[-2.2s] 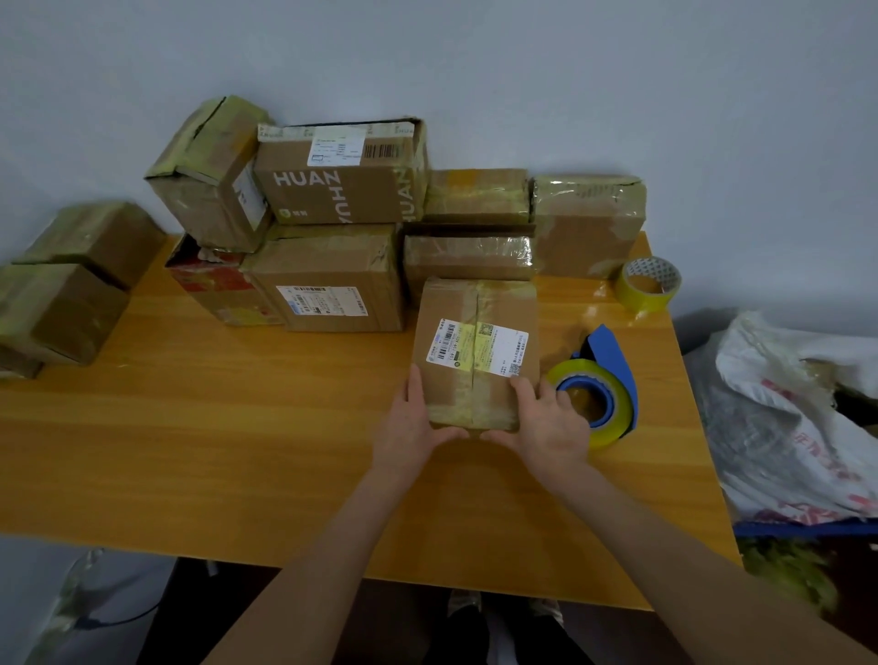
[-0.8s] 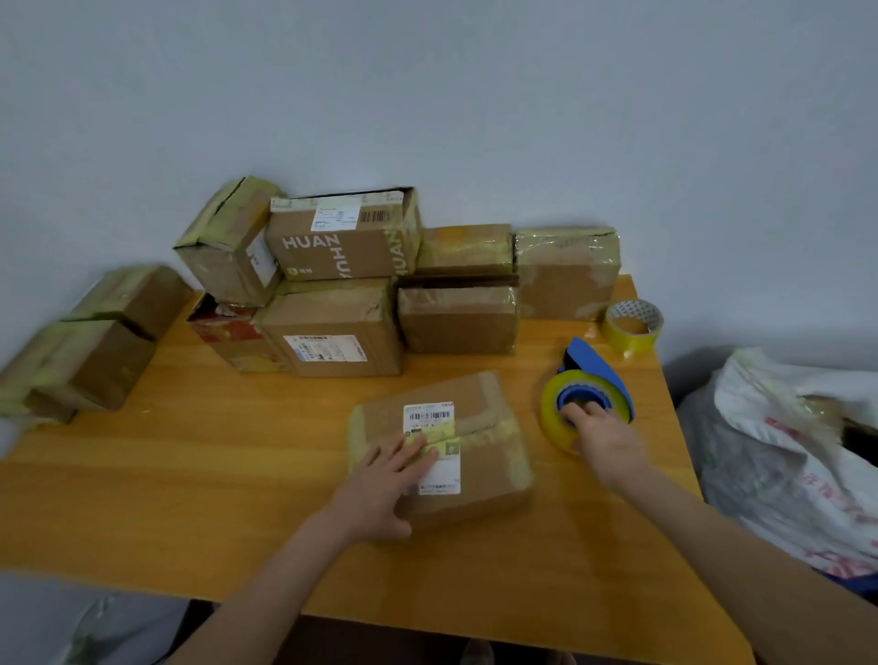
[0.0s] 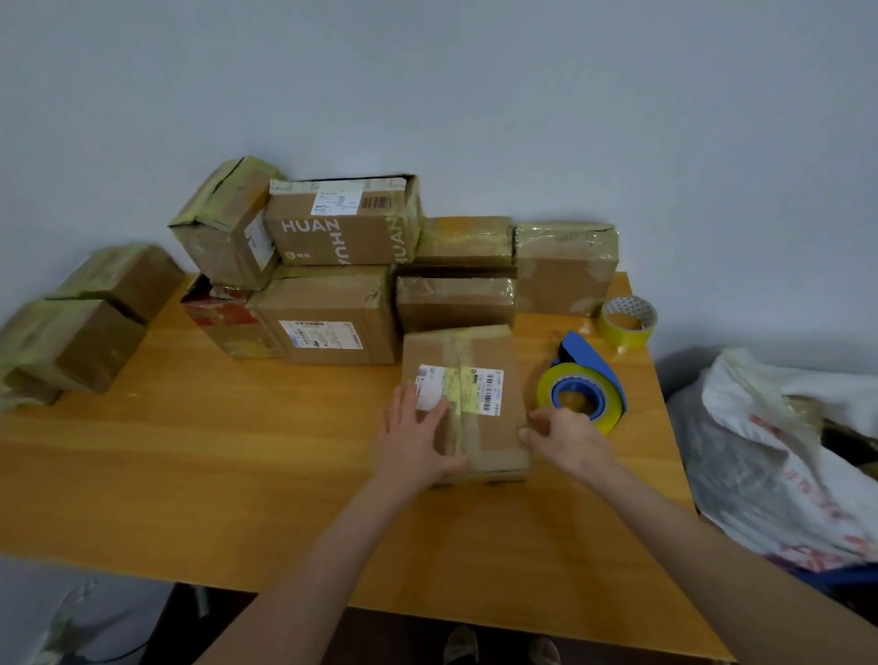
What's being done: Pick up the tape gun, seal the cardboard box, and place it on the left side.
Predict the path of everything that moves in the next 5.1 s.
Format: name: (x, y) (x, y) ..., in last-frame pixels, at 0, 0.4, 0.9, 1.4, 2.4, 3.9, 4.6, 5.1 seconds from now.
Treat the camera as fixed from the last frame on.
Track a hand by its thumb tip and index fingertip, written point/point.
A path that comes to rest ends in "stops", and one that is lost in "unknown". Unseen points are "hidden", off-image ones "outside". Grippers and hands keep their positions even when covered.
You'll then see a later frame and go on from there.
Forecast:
blue tape gun with yellow tape: (582, 388) (585, 394) (579, 421) (599, 390) (571, 461) (574, 469) (618, 477) (601, 488)
left hand: (477, 454)/(446, 390) (470, 473)/(487, 407) (464, 469)/(483, 408) (481, 382)/(461, 373) (377, 433)/(380, 447) (463, 471)/(478, 436) (477, 500)/(499, 436) (478, 503)/(502, 440)
right hand: (521, 425)/(534, 412) (593, 398)/(618, 413) (580, 422)/(600, 408) (595, 416)/(604, 371) (587, 495)/(558, 426) (574, 494)/(570, 439) (631, 505)/(593, 431) (586, 497)/(572, 469)

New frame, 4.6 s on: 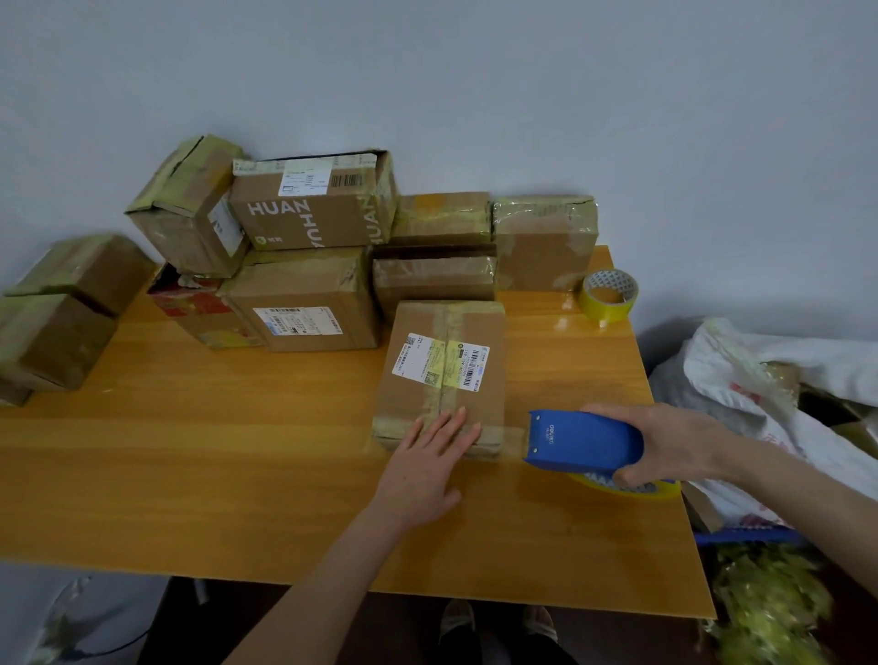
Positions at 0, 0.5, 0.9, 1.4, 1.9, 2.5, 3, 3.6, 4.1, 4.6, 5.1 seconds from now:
flat cardboard box with white label: (442, 377) (441, 380) (446, 375) (444, 376) (443, 376) (443, 373) (445, 369) (445, 373) (445, 375) (450, 379) (377, 360)
blue tape gun with yellow tape: (594, 450) (579, 462) (586, 365) (549, 371) stops
left hand: (459, 480)/(478, 416) (459, 483)/(480, 420) (489, 470)/(488, 411) (399, 418)/(395, 380) (409, 422)/(369, 394) (387, 436)/(377, 421) (439, 444)/(383, 376) (410, 435)/(384, 378) (391, 411)/(385, 414) (395, 411)/(389, 389) (287, 431)/(278, 402)
right hand: (608, 476)/(570, 406) (564, 471)/(551, 445) (580, 344)/(593, 330) (577, 344)/(579, 361) (464, 422)/(510, 385) (485, 441)/(507, 391) (441, 440)/(477, 392) (466, 440)/(479, 390) (481, 417)/(480, 381) (471, 433)/(495, 422) (408, 459)/(427, 421)

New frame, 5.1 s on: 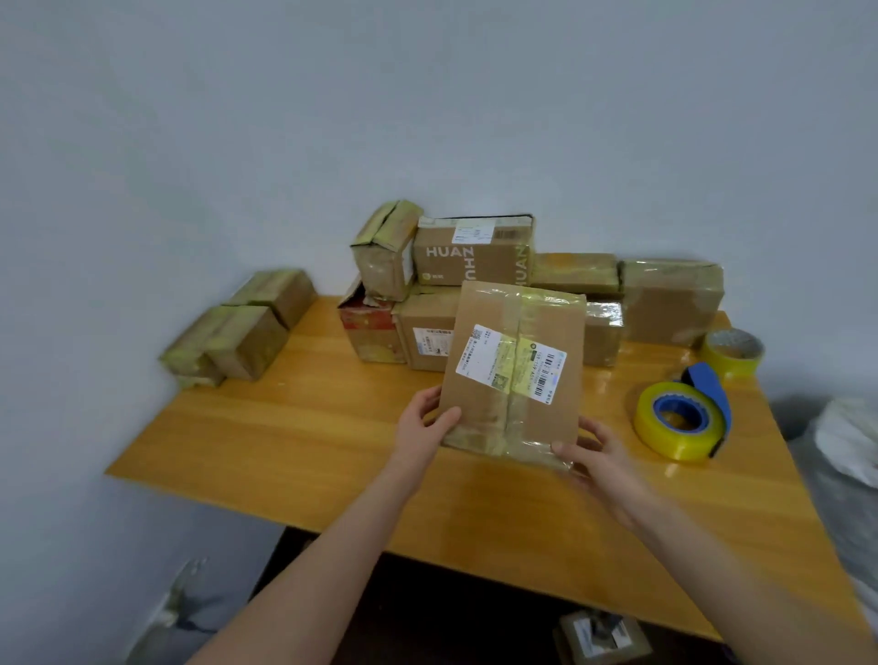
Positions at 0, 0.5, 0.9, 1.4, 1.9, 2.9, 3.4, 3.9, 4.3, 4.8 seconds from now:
flat cardboard box with white label: (512, 373) (316, 322) (247, 298) (223, 286) stops
cardboard box printed HUAN: (473, 250) (473, 250) (473, 250) (473, 250) (473, 250) (473, 250) (475, 247) (550, 272) (554, 396) (562, 420)
left hand: (455, 409)/(445, 388) (242, 352)/(236, 353) (175, 296)/(173, 293) (188, 286)/(196, 279) (274, 287)/(281, 277) (443, 258)/(431, 234) (433, 234)/(409, 224) (488, 252)/(468, 238) (504, 378)/(479, 363) (518, 423)/(477, 371)
right hand: (550, 450)/(564, 422) (325, 370)/(350, 331) (231, 304)/(256, 302) (215, 295)/(235, 288) (285, 297)/(294, 288) (502, 253)/(534, 258) (513, 236)/(531, 253) (610, 265)/(628, 255) (615, 403)/(630, 390) (618, 435)/(648, 382)

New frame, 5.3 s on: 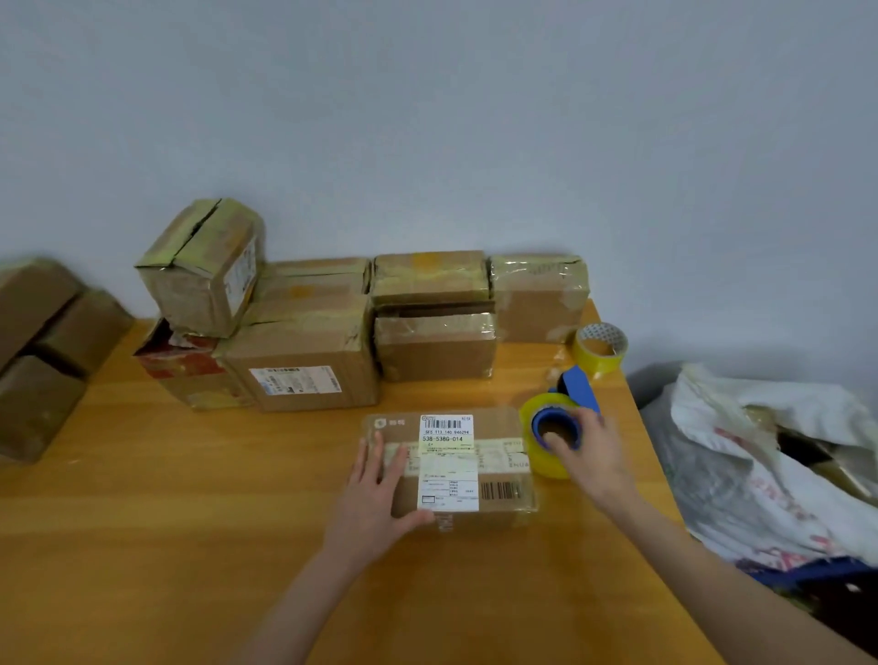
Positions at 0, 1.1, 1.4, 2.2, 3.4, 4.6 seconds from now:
blue tape gun with yellow tape: (560, 425) (609, 379) (525, 415) (515, 424) (508, 424) (510, 433)
cardboard box printed HUAN: (450, 466) (511, 465) (520, 474) (506, 492) (506, 492) (502, 477)
left hand: (438, 515)/(402, 435) (482, 515)/(450, 437) (480, 511)/(455, 440) (441, 402)/(445, 415) (435, 411)/(439, 420) (409, 463)/(390, 458)
right hand: (544, 433)/(569, 410) (606, 383)/(616, 358) (539, 439)/(529, 385) (533, 456)/(517, 402) (523, 459)/(509, 399) (508, 449)/(487, 388)

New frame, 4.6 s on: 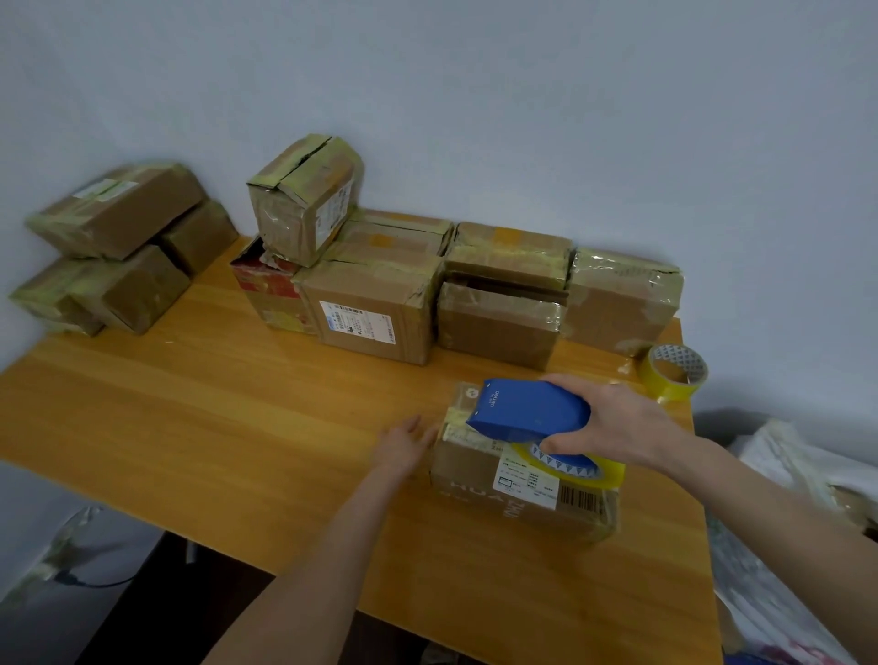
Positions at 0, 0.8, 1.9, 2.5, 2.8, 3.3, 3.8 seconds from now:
blue tape gun with yellow tape: (543, 428) (598, 438) (644, 460) (609, 460) (615, 461) (645, 479) (631, 484)
cardboard box printed HUAN: (524, 470) (530, 463) (510, 453) (484, 442) (486, 446) (480, 442) (484, 437)
left hand: (437, 427)/(421, 418) (484, 493)/(474, 415) (495, 496)/(494, 415) (510, 457)/(509, 411) (508, 461)/(506, 415) (496, 457)/(489, 412) (550, 478)/(547, 428)
right hand: (535, 442)/(532, 377) (595, 455)/(584, 404) (640, 473)/(624, 416) (606, 483)/(602, 418) (622, 483)/(608, 420) (656, 500)/(642, 438) (644, 507)/(622, 437)

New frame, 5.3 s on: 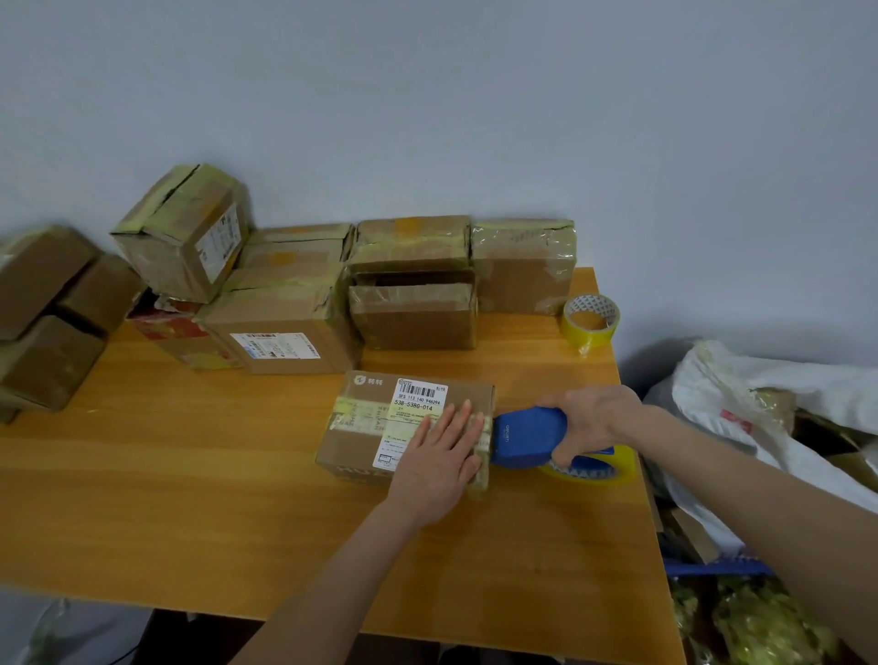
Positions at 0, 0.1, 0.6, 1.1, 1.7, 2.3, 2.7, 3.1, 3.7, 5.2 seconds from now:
blue tape gun with yellow tape: (556, 443) (554, 442) (576, 403) (553, 380) (537, 388) (509, 409) (490, 427) (558, 466) (587, 475) (521, 457)
cardboard box printed HUAN: (406, 429) (405, 431) (407, 431) (458, 403) (446, 403) (446, 403) (446, 403) (446, 403) (446, 403) (416, 395)
left hand: (481, 455)/(481, 407) (480, 455)/(480, 407) (493, 445)/(455, 392) (468, 479)/(493, 420) (440, 350)/(455, 364) (422, 367)/(448, 387) (422, 405)/(425, 415) (364, 435)/(363, 449) (371, 441)/(371, 454) (402, 440)/(411, 406)
right hand: (553, 462)/(535, 419) (548, 461)/(534, 419) (557, 399)/(571, 370) (549, 391)/(565, 354) (555, 424)/(537, 365) (529, 453)/(511, 392) (498, 459)/(480, 386) (567, 494)/(544, 429) (595, 503)/(575, 428) (526, 482)/(513, 418)

